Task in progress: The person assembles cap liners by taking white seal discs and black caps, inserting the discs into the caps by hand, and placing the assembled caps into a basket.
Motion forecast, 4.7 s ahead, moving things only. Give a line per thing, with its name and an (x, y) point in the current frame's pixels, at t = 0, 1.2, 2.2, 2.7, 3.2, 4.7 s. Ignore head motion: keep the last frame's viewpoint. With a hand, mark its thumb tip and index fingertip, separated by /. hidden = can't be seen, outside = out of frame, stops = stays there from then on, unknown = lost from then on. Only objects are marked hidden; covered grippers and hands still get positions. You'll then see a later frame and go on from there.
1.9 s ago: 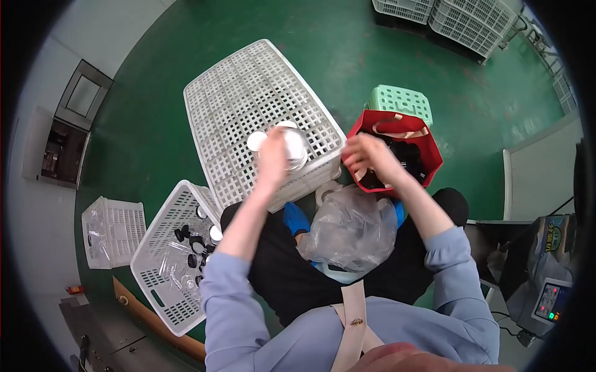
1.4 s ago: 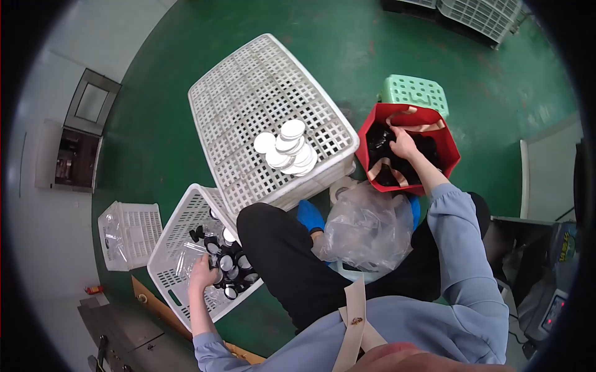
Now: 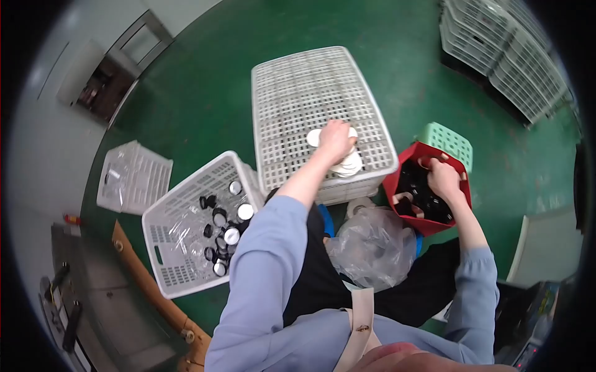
black cap: hidden (403, 198) (399, 200) (399, 201) (401, 202) (403, 182)
white foil seal disc: hidden (331, 145) (318, 147) (317, 138) (310, 134) (400, 181)
left hand: (354, 138)/(348, 130) (337, 148)/(328, 135) (318, 158)/(317, 135) (313, 136)/(311, 132) (306, 125)/(298, 129) (397, 175)/(395, 182)
right hand: (434, 171)/(431, 165) (409, 192)/(406, 186) (407, 196)/(404, 190) (407, 197)/(405, 190) (409, 199)/(406, 192) (408, 178)/(405, 169)

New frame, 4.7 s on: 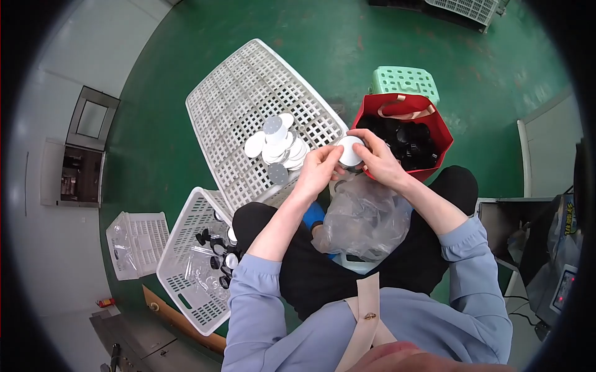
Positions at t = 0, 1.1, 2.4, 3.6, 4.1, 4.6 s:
black cap: hidden hidden hidden (345, 155) (343, 162) (343, 167)
white foil seal disc: (277, 174) (277, 174) (277, 174) (343, 154) (344, 162) (343, 168)
left hand: (342, 147)/(346, 153) (338, 149)/(338, 143) (271, 179)/(256, 167) (335, 153)/(334, 149) (337, 156)/(334, 160) (349, 163)/(344, 163)
right hand: (354, 146)/(350, 135) (356, 157)/(349, 149) (384, 153)/(386, 153) (351, 146)/(345, 150) (346, 157)/(346, 161) (344, 173)/(346, 168)

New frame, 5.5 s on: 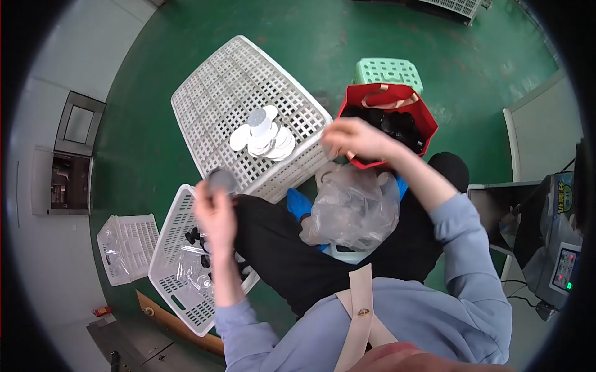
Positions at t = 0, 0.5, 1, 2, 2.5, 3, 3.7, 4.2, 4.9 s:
black cap: hidden hidden hidden (324, 128) (318, 133) (326, 135) (332, 145) (328, 158) (323, 150)
white foil seal disc: (257, 117) (257, 117) (256, 119) (319, 126) (322, 136) (328, 137) (331, 148) (328, 158) (324, 151)
left hand: (221, 190)/(213, 177) (213, 189)/(210, 178) (264, 119)/(259, 113) (315, 129)/(317, 120) (317, 132)/(321, 129) (323, 134)/(319, 121) (332, 149)/(331, 132) (329, 167)/(331, 149) (323, 141)/(321, 141)
right hand: (328, 141)/(325, 141) (387, 149)/(388, 146) (389, 159)/(393, 151) (333, 152)/(323, 143) (332, 158)/(324, 150) (334, 140)/(337, 137) (343, 147)/(343, 145) (339, 157)/(336, 164) (333, 157)/(330, 158)

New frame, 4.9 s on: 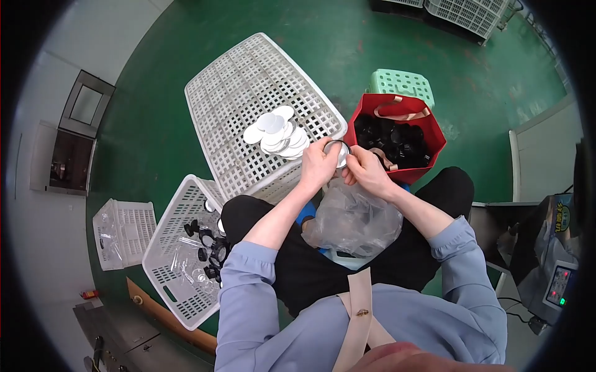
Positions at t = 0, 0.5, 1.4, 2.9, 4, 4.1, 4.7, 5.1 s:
black cap: (337, 153) (337, 181) (197, 269) hidden hidden hidden hidden hidden
white foil seal disc: (338, 154) (337, 182) (197, 269) hidden hidden hidden hidden hidden
black cap: hidden hidden hidden (346, 136) (339, 142) (342, 146) (347, 149) (350, 143)
white foil seal disc: hidden hidden hidden (335, 138) (338, 143) (342, 146) (346, 150) (350, 144)
left hand: (338, 144)/(335, 145) (336, 192)/(342, 174) (199, 272)/(192, 266) (334, 133)/(332, 122) (337, 138)/(333, 132) (338, 138)/(337, 134) (345, 148)/(341, 139) (341, 142)/(341, 134)
right hand: (347, 161)/(343, 161) (340, 188)/(344, 185) (412, 154)/(412, 149) (350, 152)/(355, 132) (344, 146)/(347, 130) (347, 146)/(346, 139) (353, 140)/(352, 144) (354, 137)/(349, 139)

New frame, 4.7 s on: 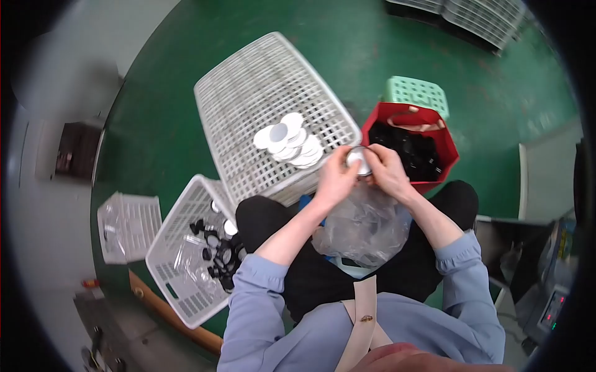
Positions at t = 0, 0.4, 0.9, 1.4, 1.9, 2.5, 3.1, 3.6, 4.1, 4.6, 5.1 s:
black cap: (359, 161) (364, 155) (222, 168) hidden hidden hidden hidden hidden hidden hidden hidden
black cap: hidden hidden hidden hidden hidden (354, 143) (345, 158) (356, 167) (354, 170) (356, 160) (228, 176)
white foil seal disc: (277, 133) (277, 133) (277, 133) (277, 133) (281, 130) (355, 143) (345, 158) (355, 167) (354, 170) (355, 163) hidden
left hand: (358, 161)/(355, 151) (354, 154)/(355, 146) (224, 177)/(217, 158) (214, 210)/(210, 199) (286, 132)/(281, 130) (350, 153)/(356, 142) (343, 149)/(346, 144) (362, 170)/(359, 151) (361, 176)/(358, 158) (346, 162)/(347, 147) (221, 176)/(229, 156)
right hand: (367, 153)/(365, 156) (368, 150)/(362, 151) (369, 138)/(367, 135) (411, 157)/(410, 148) (409, 136)/(402, 121) (371, 164)/(362, 155) (368, 159)/(364, 147) (365, 161)/(368, 157) (366, 167)/(365, 165) (365, 164)/(368, 160) (384, 132)/(386, 131)

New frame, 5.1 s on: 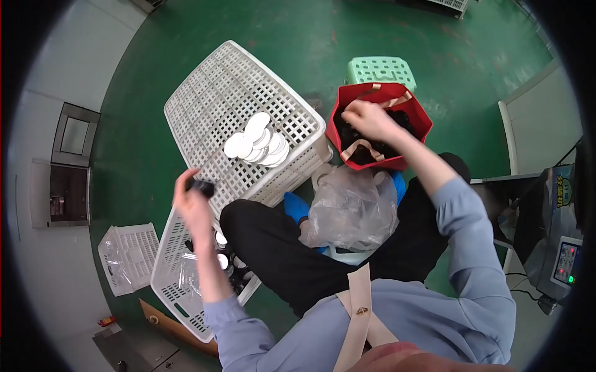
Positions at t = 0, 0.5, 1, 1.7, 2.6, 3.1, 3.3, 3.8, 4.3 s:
black cap: hidden hidden hidden (325, 139) (325, 145) (324, 143) (325, 144) (302, 143) hidden
white foil seal disc: hidden hidden hidden (257, 126) (324, 146) (324, 144) (325, 146) (302, 144) hidden
left hand: (194, 190)/(197, 170) (198, 209)/(194, 198) (266, 120)/(259, 117) (267, 124)/(271, 127) (318, 140)/(320, 140) (319, 151)/(320, 138) (318, 150)/(321, 142) (295, 137)/(299, 135) (203, 263)/(194, 255)
right hand: (346, 115)/(349, 113) (400, 158)/(398, 152) (387, 127)/(391, 121) (332, 130)/(329, 135) (324, 140)/(325, 144) (329, 136)/(328, 134) (332, 139)/(329, 134) (325, 145)/(319, 131) (397, 154)/(394, 148)

